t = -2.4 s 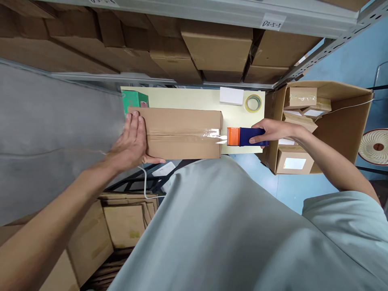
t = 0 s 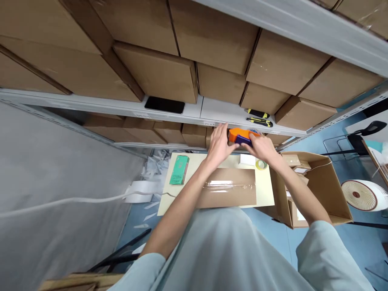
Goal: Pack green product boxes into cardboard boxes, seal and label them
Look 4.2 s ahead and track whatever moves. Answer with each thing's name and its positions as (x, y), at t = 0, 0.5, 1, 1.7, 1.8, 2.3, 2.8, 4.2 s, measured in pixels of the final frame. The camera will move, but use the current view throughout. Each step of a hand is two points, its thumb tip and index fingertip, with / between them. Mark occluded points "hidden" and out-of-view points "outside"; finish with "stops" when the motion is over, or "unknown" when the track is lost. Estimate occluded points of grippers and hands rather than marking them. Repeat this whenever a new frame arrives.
orange and blue tape dispenser: (242, 137) (228, 115) stops
left hand: (238, 145)/(229, 122) (229, 130)/(215, 109) (247, 192)/(246, 172) (251, 196)/(251, 181) (250, 195)/(251, 181) (239, 196)/(232, 179) (222, 189)/(202, 175) (228, 182)/(210, 167)
right hand: (242, 144)/(248, 139) (231, 118)/(234, 112) (260, 186)/(262, 173) (255, 187)/(254, 177) (255, 186)/(255, 175) (254, 184)/(258, 172) (226, 194)/(227, 179) (237, 182)/(256, 171)

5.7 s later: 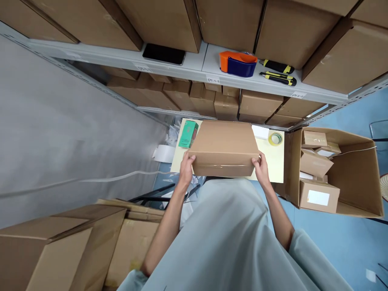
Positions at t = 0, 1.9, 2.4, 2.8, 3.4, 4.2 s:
right hand: (253, 157)/(254, 153) (257, 161)/(253, 153) (252, 158)/(257, 148) (265, 152)/(263, 159) (258, 145)/(264, 136) (248, 131)/(251, 135)

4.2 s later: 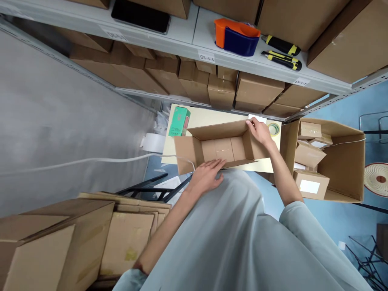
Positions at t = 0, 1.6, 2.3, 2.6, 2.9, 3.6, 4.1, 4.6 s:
brown cardboard shipping box: (219, 145) (225, 152) (119, 290) outside outside outside stops
right hand: (246, 121)/(249, 125) (253, 162)/(263, 147) (166, 229)/(163, 198) (123, 257)/(120, 221) (101, 255)/(100, 220) outside outside (60, 241)/(33, 237)

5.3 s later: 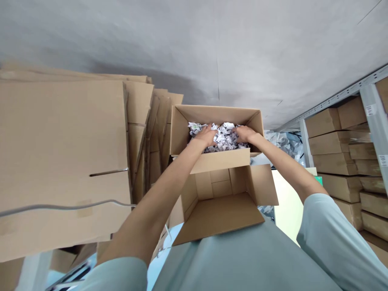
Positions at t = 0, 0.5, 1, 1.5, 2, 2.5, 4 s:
handful of crumpled white paper: (226, 133) (231, 128) (232, 155) (223, 181) (226, 184) stops
handful of crumpled white paper: hidden hidden hidden hidden hidden (220, 140) (224, 195)
left hand: (218, 147)/(218, 133) (231, 139)/(230, 118) (234, 180)/(238, 149) (214, 197)/(224, 172) (200, 137)/(202, 120) (211, 143)/(216, 132) (198, 205)/(194, 184)
right hand: (238, 142)/(233, 133) (239, 132)/(234, 124) (236, 178)/(233, 158) (237, 186)/(228, 177) (233, 142)/(230, 134) (224, 145)/(216, 137) (249, 203)/(248, 191)

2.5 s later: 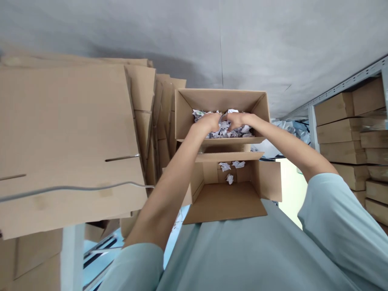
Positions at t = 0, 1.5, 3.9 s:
brown cardboard shipping box: (226, 184) (226, 184) (319, 220)
handful of crumpled white paper: (224, 127) (230, 179) (230, 179)
left hand: (215, 130)/(220, 119) (206, 188)/(201, 169) (306, 195)/(310, 183)
right hand: (229, 133)/(221, 124) (254, 187)/(253, 176) (320, 250)/(316, 244)

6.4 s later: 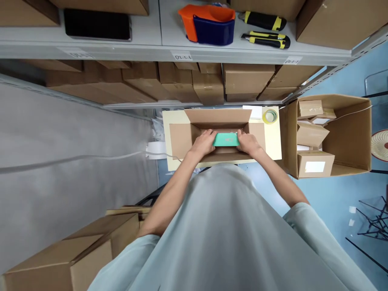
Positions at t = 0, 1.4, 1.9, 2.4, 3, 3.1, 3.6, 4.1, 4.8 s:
brown cardboard shipping box: (218, 137) (219, 139) (192, 169) (141, 265) outside outside outside outside outside
green product box: (226, 140) (161, 250) stops
left hand: (211, 147)/(218, 135) (193, 155)/(184, 144) (169, 197)/(150, 191) outside outside outside outside outside (95, 290)/(82, 284)
right hand: (240, 146)/(238, 134) (251, 145)/(247, 135) (232, 161)/(225, 147) (180, 242)/(177, 216) (147, 262)/(138, 252) (144, 259)/(134, 250) (128, 265)/(127, 249) outside (83, 275)/(71, 274)

